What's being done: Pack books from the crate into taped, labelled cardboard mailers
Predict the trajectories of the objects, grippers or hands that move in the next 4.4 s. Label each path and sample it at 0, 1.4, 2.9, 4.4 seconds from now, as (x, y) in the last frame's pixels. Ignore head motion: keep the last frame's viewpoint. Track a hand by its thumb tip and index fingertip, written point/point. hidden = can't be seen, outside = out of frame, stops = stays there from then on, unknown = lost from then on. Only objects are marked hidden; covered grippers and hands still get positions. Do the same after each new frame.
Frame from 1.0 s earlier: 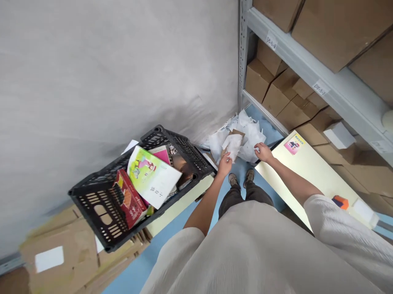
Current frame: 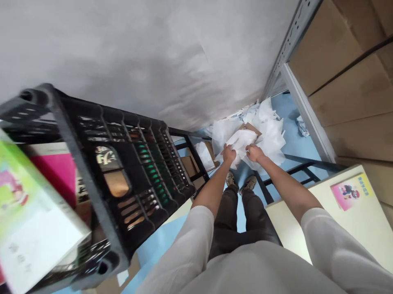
long white foam wrap strip: (241, 144) (267, 137) (338, 236) (323, 224)
right hand: (248, 152)/(246, 150) (288, 132)/(287, 135) outside (343, 258)/(337, 244)

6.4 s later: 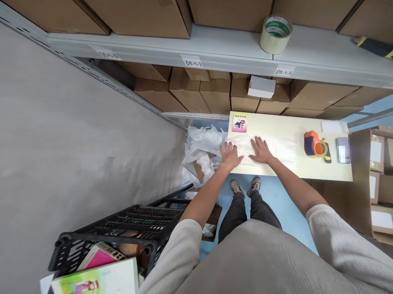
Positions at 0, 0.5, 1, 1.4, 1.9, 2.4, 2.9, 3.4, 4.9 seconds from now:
small pink and yellow book: (239, 123) (239, 123) (239, 123) (239, 123) (239, 123) (239, 123) (268, 129) (266, 148) (265, 148)
left hand: (242, 157)/(236, 144) (243, 160)/(237, 144) (245, 154)/(244, 141) (244, 162)/(237, 142) (245, 161)/(241, 143) unknown
right hand: (250, 156)/(251, 140) (257, 154)/(262, 143) (252, 154)/(256, 142) (261, 150)/(265, 140) (242, 130)/(246, 130) (246, 130)/(247, 130) (271, 138)/(274, 140) (272, 156)/(272, 155) (266, 156)/(265, 151)

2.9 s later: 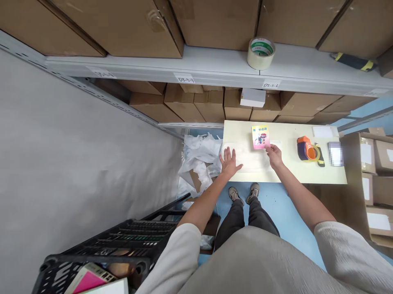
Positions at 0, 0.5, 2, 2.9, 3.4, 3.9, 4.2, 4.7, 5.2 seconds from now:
small pink and yellow book: (261, 136) (260, 155) (259, 154) (260, 155) (267, 150) (256, 153) (258, 152) (269, 150) (268, 151)
left hand: (241, 164)/(235, 150) (255, 165)/(256, 155) (250, 160)/(255, 151) (257, 163)/(261, 155) (266, 153)/(267, 151) (249, 155)/(252, 154) (252, 157)/(251, 150) (264, 159)/(266, 153) (282, 162)/(287, 157)
right hand: (264, 145)/(267, 147) (267, 162)/(267, 161) (261, 163)/(260, 157) (265, 157)/(266, 157) (269, 155)/(272, 156) (263, 158)/(262, 156) (264, 157)/(264, 154) (276, 155)/(276, 152) (318, 160)/(317, 155)

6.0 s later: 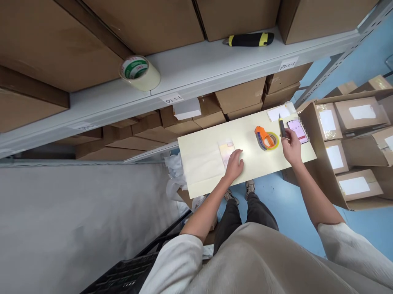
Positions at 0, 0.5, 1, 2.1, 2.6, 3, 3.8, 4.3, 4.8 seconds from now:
black and yellow utility knife: (282, 129) (223, 160) (205, 161) (208, 164) (210, 172) (211, 176) (215, 185) (217, 190) (218, 193)
left hand: (241, 161)/(244, 151) (202, 170)/(206, 161) (205, 178)/(201, 158) unknown
right hand: (283, 139)/(282, 130) (224, 163)/(226, 158) (206, 162)/(213, 163) (209, 168)/(213, 165) (212, 177)/(216, 174) (214, 183)/(218, 179) (217, 192)/(221, 188) (219, 197)/(223, 194) (221, 200)/(224, 196)

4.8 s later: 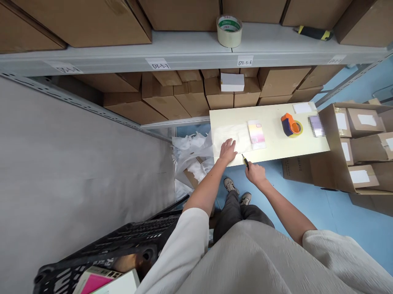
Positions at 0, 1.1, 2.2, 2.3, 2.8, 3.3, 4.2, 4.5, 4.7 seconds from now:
long white foam wrap strip: (231, 140) (231, 140) (231, 140) (231, 140) (231, 140) (231, 140) (225, 138) (223, 139) (222, 139)
black and yellow utility knife: (246, 163) (271, 120) (309, 39) stops
left hand: (236, 152)/(235, 141) (233, 152)/(234, 142) (235, 148)/(233, 139) (235, 146)/(233, 139) (234, 137)/(232, 128) (232, 138)/(225, 127) (236, 135)/(231, 125) (231, 135)/(226, 125) (230, 135)/(224, 127)
right hand: (248, 168)/(249, 167) (272, 120)/(267, 118) (301, 57)/(295, 49) (286, 79)/(279, 72) (245, 135)/(243, 127) (244, 139)/(242, 130) (239, 136)/(238, 126) stops

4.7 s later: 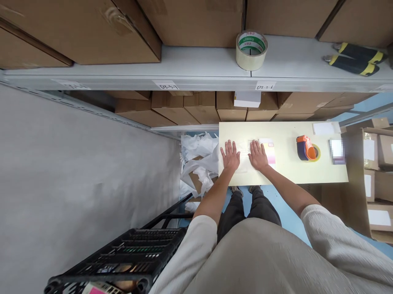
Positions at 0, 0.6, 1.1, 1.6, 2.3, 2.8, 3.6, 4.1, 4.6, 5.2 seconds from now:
small pink and yellow book: (267, 151) (267, 151) (267, 151) (267, 151) (267, 151) (268, 153) (264, 154) (251, 156) (246, 155) (228, 138)
long white foam wrap strip: (231, 154) (232, 156) (229, 157) (223, 160) (218, 151) (211, 151) stops
short white foam wrap piece: hidden (261, 154) (262, 156) (262, 156) (262, 156) (261, 155) (262, 155) (251, 157) (245, 156) (228, 139)
left hand: (239, 153)/(234, 142) (244, 161)/(241, 150) (240, 161)/(237, 150) (234, 164)/(236, 161) (218, 159)/(219, 153) (253, 161)/(258, 156) (259, 154)/(260, 151) (244, 158)/(242, 152) (241, 161)/(240, 153) (229, 152)/(230, 144)
right hand: (249, 154)/(251, 143) (250, 161)/(251, 149) (251, 161)/(252, 149) (252, 162)/(252, 152) (251, 160)/(251, 150) (271, 157)/(275, 148) (274, 149)/(271, 143) (262, 156)/(259, 153) (254, 157)/(256, 152) (237, 141)/(239, 135)

